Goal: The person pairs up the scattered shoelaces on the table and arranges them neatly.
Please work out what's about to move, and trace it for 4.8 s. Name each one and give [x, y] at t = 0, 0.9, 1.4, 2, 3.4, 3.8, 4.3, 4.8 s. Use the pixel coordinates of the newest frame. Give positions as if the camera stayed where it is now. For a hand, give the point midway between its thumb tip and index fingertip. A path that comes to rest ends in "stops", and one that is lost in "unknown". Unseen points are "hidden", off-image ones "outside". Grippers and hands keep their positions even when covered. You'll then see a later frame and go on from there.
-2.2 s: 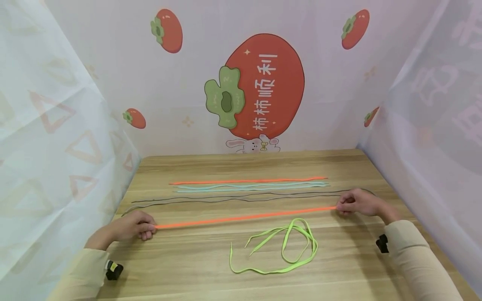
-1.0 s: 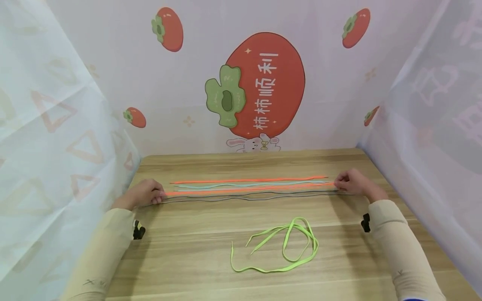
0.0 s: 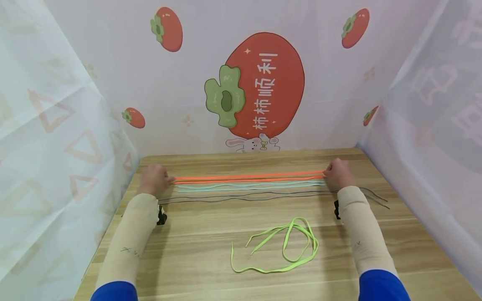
neon green shoelace: [300, 229] [300, 229] [300, 229] [300, 229] [291, 232] [291, 229] [286, 220] [275, 210]
left hand: [164, 183] [164, 183] [179, 189] [226, 218] [247, 227] [235, 218] [218, 212] [199, 210]
right hand: [326, 177] [324, 176] [305, 180] [268, 217] [256, 229] [264, 221] [273, 216] [280, 214]

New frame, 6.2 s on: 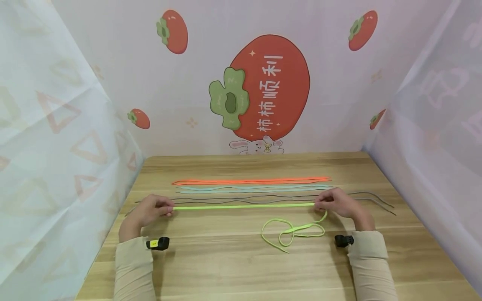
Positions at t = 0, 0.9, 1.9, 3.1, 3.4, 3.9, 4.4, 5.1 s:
neon green shoelace: [292, 230] [292, 230] [292, 230] [292, 230] [289, 229] [283, 231] [284, 228] [267, 223]
left hand: [168, 211] [165, 211] [161, 209] [246, 221] [257, 226] [256, 221] [245, 222] [223, 223]
right hand: [312, 207] [334, 203] [338, 202] [269, 222] [265, 223] [262, 221] [267, 224] [279, 229]

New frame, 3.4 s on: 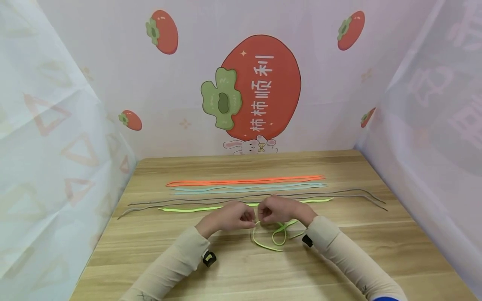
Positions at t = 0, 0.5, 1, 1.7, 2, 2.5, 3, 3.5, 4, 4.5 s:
neon green shoelace: [283, 227] [277, 230] [278, 227] [262, 223] [254, 223] [251, 221] [246, 219] [241, 217] [237, 217] [242, 217]
left hand: [251, 226] [250, 220] [239, 222] [217, 223] [208, 223] [198, 223] [190, 221] [184, 219] [181, 220] [179, 220]
right hand: [259, 222] [256, 220] [261, 224] [273, 227] [276, 228] [285, 225] [295, 222] [308, 218] [321, 218] [333, 217]

